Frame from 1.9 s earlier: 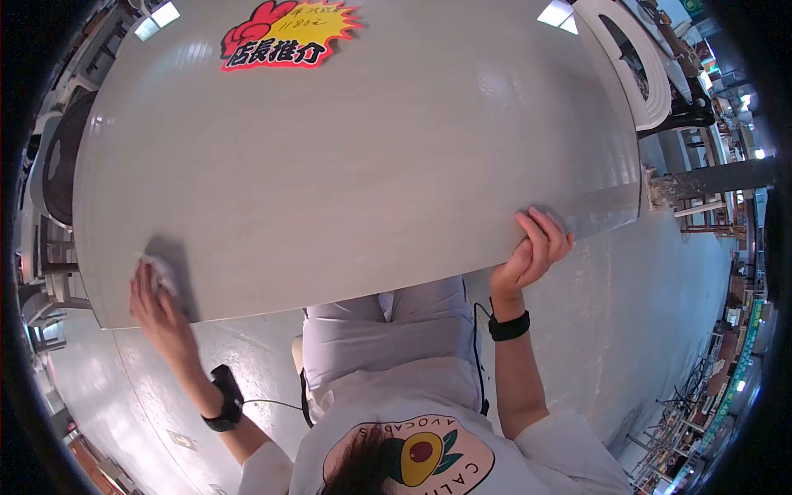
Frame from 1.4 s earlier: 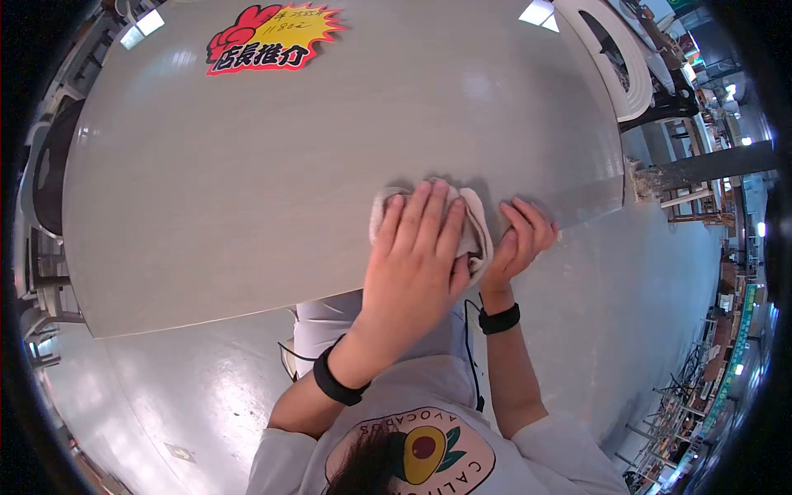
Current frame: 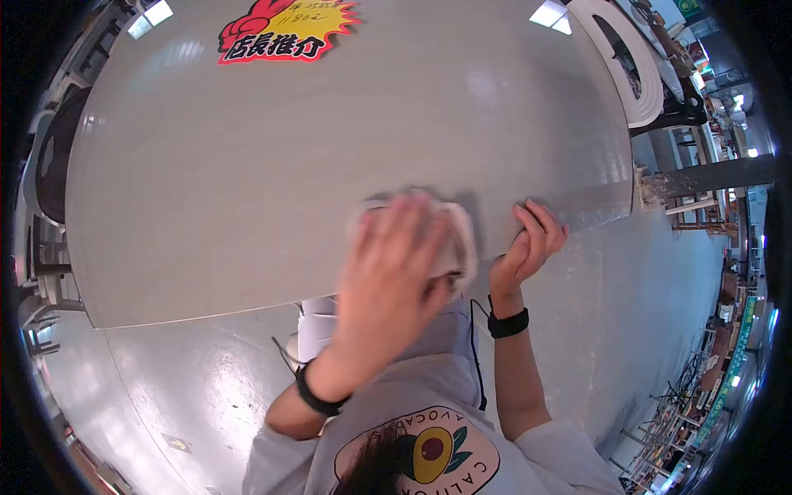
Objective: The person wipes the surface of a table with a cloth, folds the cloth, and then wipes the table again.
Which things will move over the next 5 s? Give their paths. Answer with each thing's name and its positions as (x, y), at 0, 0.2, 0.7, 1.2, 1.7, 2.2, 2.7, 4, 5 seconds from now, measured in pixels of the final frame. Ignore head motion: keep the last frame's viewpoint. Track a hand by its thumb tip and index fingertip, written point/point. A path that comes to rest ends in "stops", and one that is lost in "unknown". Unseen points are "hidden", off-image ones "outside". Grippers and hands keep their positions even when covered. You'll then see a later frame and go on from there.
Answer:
light gray cloth: (418, 240) (224, 259) (359, 217) (421, 243) (177, 243) (469, 232) (233, 230) (456, 225) (392, 184)
left hand: (436, 277)/(442, 217) (231, 273)/(211, 230) (392, 234)/(372, 181) (447, 274)/(442, 215) (180, 243)/(160, 219) (493, 264)/(494, 210) (243, 236)/(221, 198) (411, 254)/(421, 190) (257, 241)/(257, 213)
right hand: (525, 231)/(515, 207) (527, 233)/(517, 208) (526, 234)/(516, 206) (524, 232)/(516, 208) (528, 235)/(516, 207) (523, 233)/(515, 209) (525, 234)/(516, 209) (441, 279)/(444, 226) (414, 243)/(388, 189)

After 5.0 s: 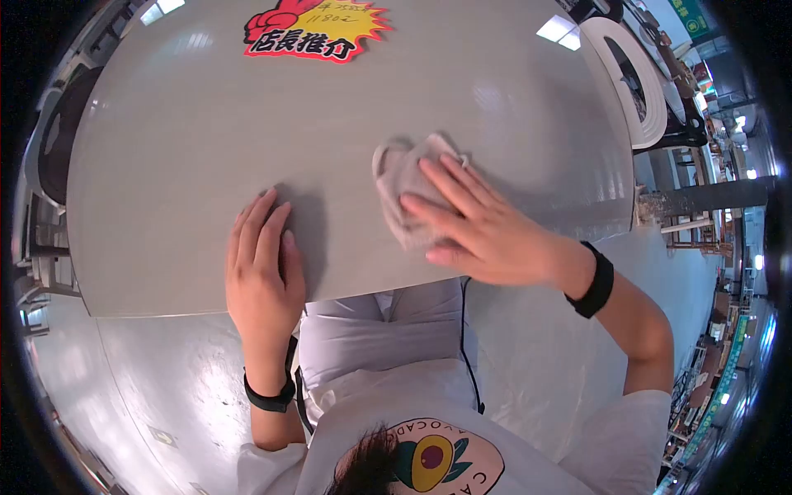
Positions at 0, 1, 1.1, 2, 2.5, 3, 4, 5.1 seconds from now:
light gray cloth: (420, 189) (526, 58) (493, 57) (450, 17) outside (477, 91) (418, 60) (394, 223)
right hand: (438, 247)/(415, 194) (510, 69)/(517, 47) (485, 89)/(487, 54) (456, 38)/(452, 15) (463, 9)/outside (479, 144)/(476, 93) (407, 113)/(404, 64) (357, 329)/(374, 233)

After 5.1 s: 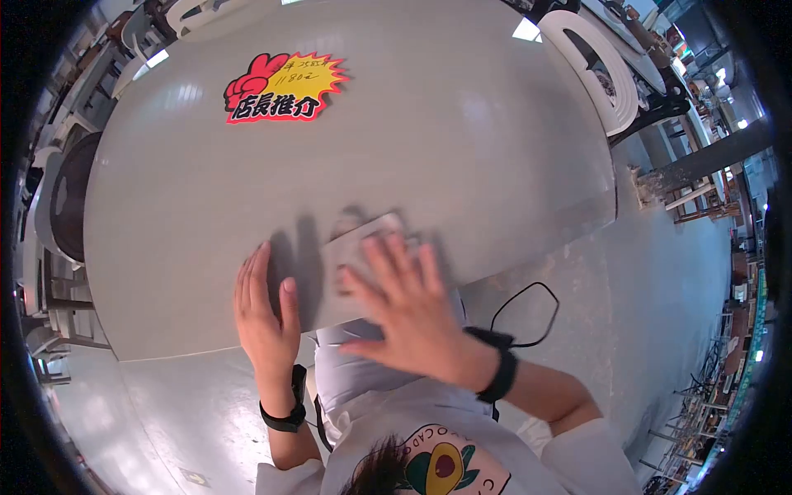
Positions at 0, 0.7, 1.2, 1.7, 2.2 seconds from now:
light gray cloth: (365, 256) (581, 187) (278, 307) (590, 191) (322, 269)
left hand: (285, 279)/(268, 249) (271, 276)/(256, 251) (236, 284)/(240, 263) (258, 284)/(259, 265) (291, 302)/(291, 281)
right hand: (346, 347)/(350, 267) (552, 200)/(573, 177) (277, 387)/(266, 328) (571, 201)/(588, 181) (310, 347)/(301, 289)

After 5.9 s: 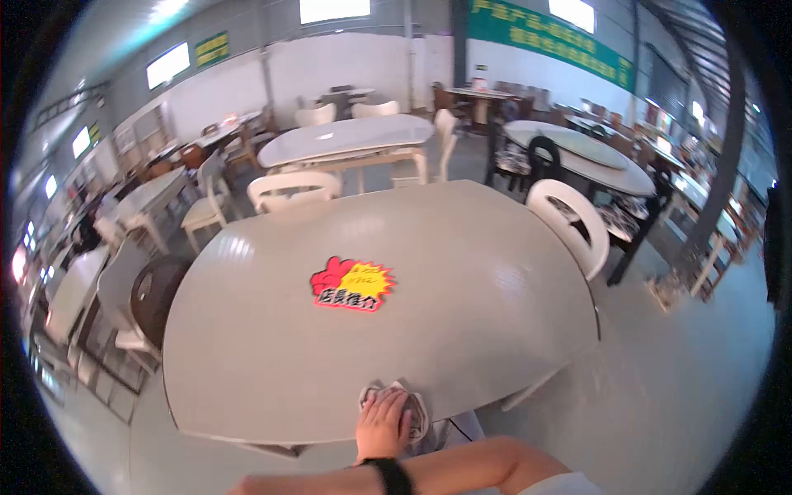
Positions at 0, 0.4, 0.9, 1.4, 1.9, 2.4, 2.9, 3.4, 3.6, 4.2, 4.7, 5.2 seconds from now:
light gray cloth: (394, 408) (283, 409) (404, 401) (302, 402) (338, 398) (416, 385) (224, 407) (440, 388) (437, 385) (204, 389) (364, 401) (211, 353)
left hand: (409, 412)/(404, 393) (292, 411)/(276, 393) (418, 413)/(411, 386) (307, 409)/(297, 386) (351, 404)/(337, 379) (430, 395)/(420, 371) (229, 409)/(213, 395) (458, 397)/(448, 371) (449, 397)/(442, 371) (212, 393)/(205, 381) (372, 418)/(374, 385) (214, 356)/(210, 345)
right hand: outside (450, 397)/(443, 389) (517, 351)/(528, 335) (520, 355)/(526, 340) stops

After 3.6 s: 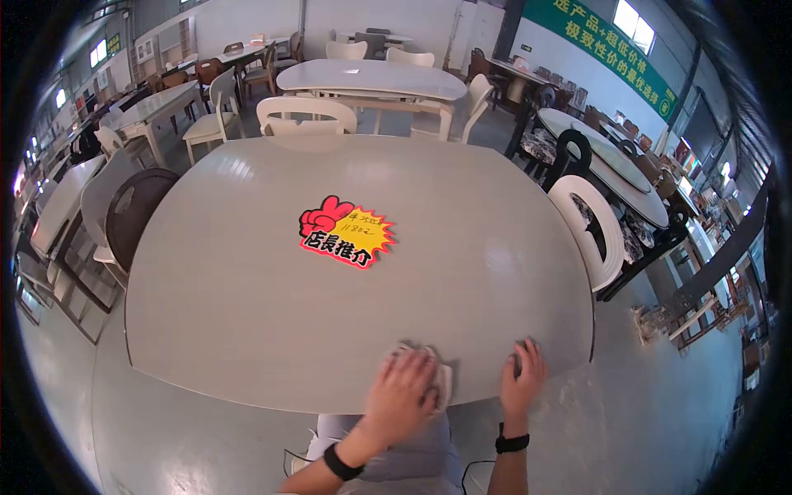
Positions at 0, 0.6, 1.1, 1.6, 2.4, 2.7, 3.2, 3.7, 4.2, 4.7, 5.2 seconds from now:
light gray cloth: (420, 375) (165, 322) (334, 375) (179, 281) (381, 393) (225, 358) (331, 380) (430, 386) (565, 343) (592, 339) (550, 360)
left hand: (430, 391)/(429, 360) (173, 328)/(167, 312) (338, 396)/(348, 359) (182, 285)/(179, 273) (395, 419)/(399, 381) (231, 370)/(222, 341) (348, 394)/(342, 359) (395, 400)/(403, 370) (268, 374)/(261, 352) stops

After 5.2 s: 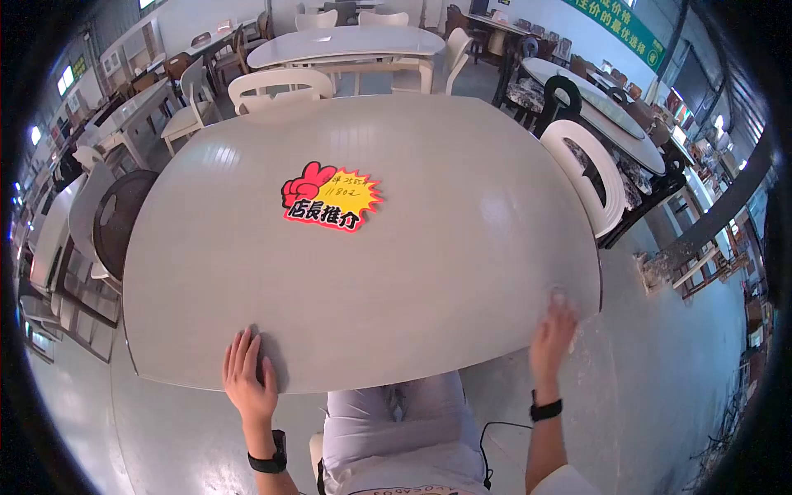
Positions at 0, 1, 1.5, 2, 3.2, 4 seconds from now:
light gray cloth: (559, 312) (543, 302) (383, 362) (522, 306) (355, 372) (466, 347)
left hand: (263, 360)/(257, 337) (285, 366)/(279, 340) (276, 363)/(276, 343) (272, 364)/(275, 344) (371, 394)/(352, 358) (479, 370)/(485, 338)
right hand: (542, 322)/(552, 298) (530, 313)/(540, 288) (368, 389)/(364, 357) (507, 328)/(512, 299) (505, 354)/(502, 337) (502, 348)/(496, 336)

